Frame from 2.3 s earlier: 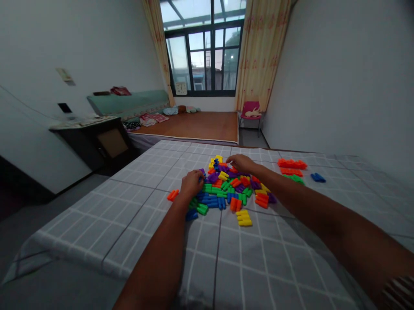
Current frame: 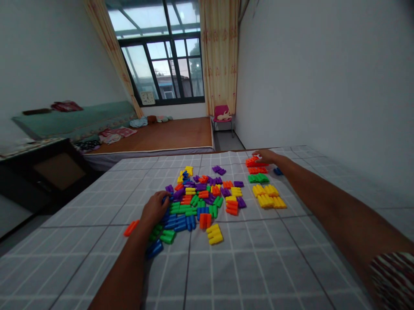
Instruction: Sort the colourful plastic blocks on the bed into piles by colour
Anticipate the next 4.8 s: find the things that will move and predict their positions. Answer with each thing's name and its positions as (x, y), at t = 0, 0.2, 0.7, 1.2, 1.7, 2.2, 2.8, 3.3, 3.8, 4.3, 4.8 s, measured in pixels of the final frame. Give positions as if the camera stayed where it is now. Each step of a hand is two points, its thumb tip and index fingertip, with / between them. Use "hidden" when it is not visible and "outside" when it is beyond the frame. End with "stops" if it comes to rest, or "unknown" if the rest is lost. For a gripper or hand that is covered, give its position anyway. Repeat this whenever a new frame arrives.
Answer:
orange plastic block: hidden hidden hidden hidden hidden hidden (202, 182) (217, 180) (226, 171) (251, 156) (249, 161)
right hand: (256, 162)/(252, 155) (255, 158)/(252, 152) (250, 155)/(244, 151) (259, 160)/(253, 156) (261, 162)/(254, 158) (252, 157)/(245, 154) (204, 184)/(199, 179) (222, 176)/(217, 172) (225, 174)/(222, 169) (254, 159)/(249, 154) (252, 164)/(248, 157)

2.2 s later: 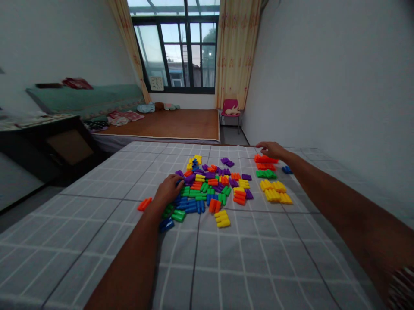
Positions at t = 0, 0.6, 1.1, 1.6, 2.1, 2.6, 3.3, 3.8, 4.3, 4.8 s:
orange plastic block: hidden (211, 171) (225, 171) (235, 162) (260, 152) (258, 157) stops
orange plastic block: hidden hidden hidden hidden hidden hidden hidden (161, 194) (162, 194) (202, 186)
left hand: (184, 182)/(185, 181) (180, 184)/(183, 182) (180, 184)/(183, 181) (178, 182)/(180, 180) (179, 182)/(180, 180) (179, 182)/(181, 180) (176, 182)/(179, 181) (159, 171)/(164, 167) (159, 200)/(166, 190) (207, 182)/(213, 178)
right hand: (261, 153)/(254, 149) (212, 173)/(207, 168) (231, 167)/(225, 163) (234, 165)/(231, 160) (262, 155)/(258, 150) (260, 159)/(256, 153) (214, 182)/(208, 179) unknown

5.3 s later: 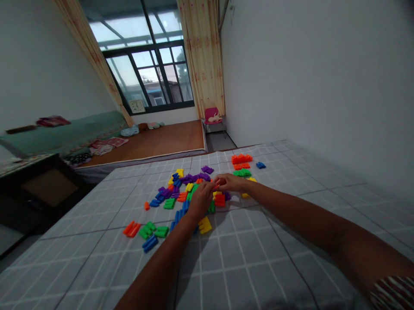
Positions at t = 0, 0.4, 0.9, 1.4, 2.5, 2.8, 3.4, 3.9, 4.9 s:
orange plastic block: (219, 183) (251, 149) (248, 157) stops
purple plastic block: hidden hidden hidden hidden hidden hidden (189, 181) (185, 183) (269, 176)
left hand: (211, 192)/(217, 188) (203, 197)/(207, 196) (205, 199)/(208, 198) (193, 199)/(198, 196) (179, 197)/(184, 195) (179, 198)/(184, 196) (160, 191)/(166, 184) (178, 187)/(180, 184) (198, 194)/(200, 194)
right hand: (217, 191)/(214, 186) (253, 153)/(248, 145) (252, 157)/(243, 151) (229, 166)/(224, 164) (192, 201)/(189, 203) (193, 199)/(192, 199) (193, 182)/(187, 179) (187, 181)/(183, 182) (272, 182)/(265, 172)

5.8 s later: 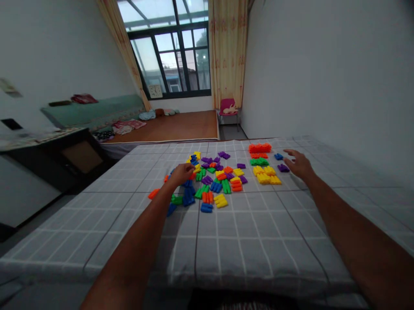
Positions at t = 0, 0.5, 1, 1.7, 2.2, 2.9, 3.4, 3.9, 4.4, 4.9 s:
blue plastic block: (193, 158) (193, 158) (193, 162) (209, 168) (226, 178) (226, 175) (284, 151) (285, 156) stops
left hand: (193, 171)/(196, 170) (171, 172)/(177, 167) (175, 175)/(181, 171) (179, 177)/(185, 175) (179, 177)/(185, 176) (180, 177)/(184, 176) (180, 176)/(184, 177) (180, 177)/(184, 177) (181, 178)/(186, 177) (183, 196)/(192, 188)
right hand: (281, 160)/(279, 152) (213, 171)/(208, 167) (193, 163)/(190, 159) (212, 172)/(206, 164) (224, 173)/(225, 176) (227, 179)/(224, 173) (283, 148)/(286, 150) (285, 147)/(287, 151) (221, 187)/(213, 185) (212, 186)/(206, 184)

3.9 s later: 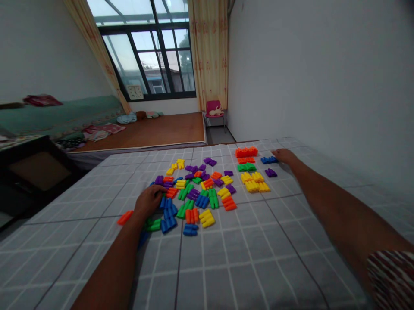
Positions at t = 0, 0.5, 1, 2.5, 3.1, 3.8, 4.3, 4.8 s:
blue plastic block: hidden hidden (201, 196) (202, 173) (276, 150) (277, 166) (273, 165) (270, 166)
left hand: (162, 192)/(167, 191) (163, 193)/(169, 191) (164, 218)/(175, 206) (176, 189)/(178, 180) (182, 195)/(184, 190) stops
right hand: (273, 150)/(275, 154) (209, 202)/(200, 200) (198, 202)/(191, 200) (206, 179)/(201, 171) (278, 152)/(276, 149) (281, 168)/(278, 164) (275, 167)/(272, 163) (277, 158)/(275, 156)

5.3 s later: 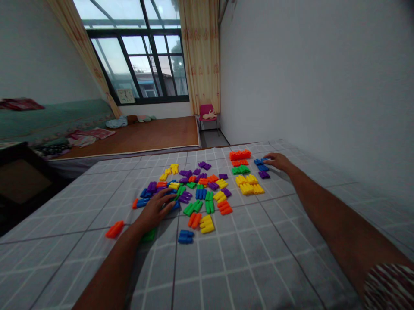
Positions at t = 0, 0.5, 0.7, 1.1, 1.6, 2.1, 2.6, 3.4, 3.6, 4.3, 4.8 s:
blue plastic block: hidden hidden hidden hidden (183, 192) (266, 155) (270, 167) (269, 167) (271, 166) (266, 173) (266, 173)
left hand: (175, 203)/(178, 197) (175, 204)/(178, 197) (170, 199)/(174, 192) (140, 198)/(143, 190) (153, 201)/(157, 194) (152, 199)/(153, 191) (152, 200)/(153, 191) (152, 200)/(153, 191) (152, 200)/(153, 191) (155, 204)/(162, 186) (160, 202)/(166, 192)
right hand: (263, 163)/(263, 160) (264, 171)/(264, 168) (266, 165)/(266, 162) (189, 188)/(183, 187) (189, 196)/(183, 186) (266, 153)/(266, 154) (272, 163)/(272, 166) (270, 166)/(270, 161) (270, 170)/(270, 164) (204, 182)/(199, 180) (181, 186)/(170, 182)

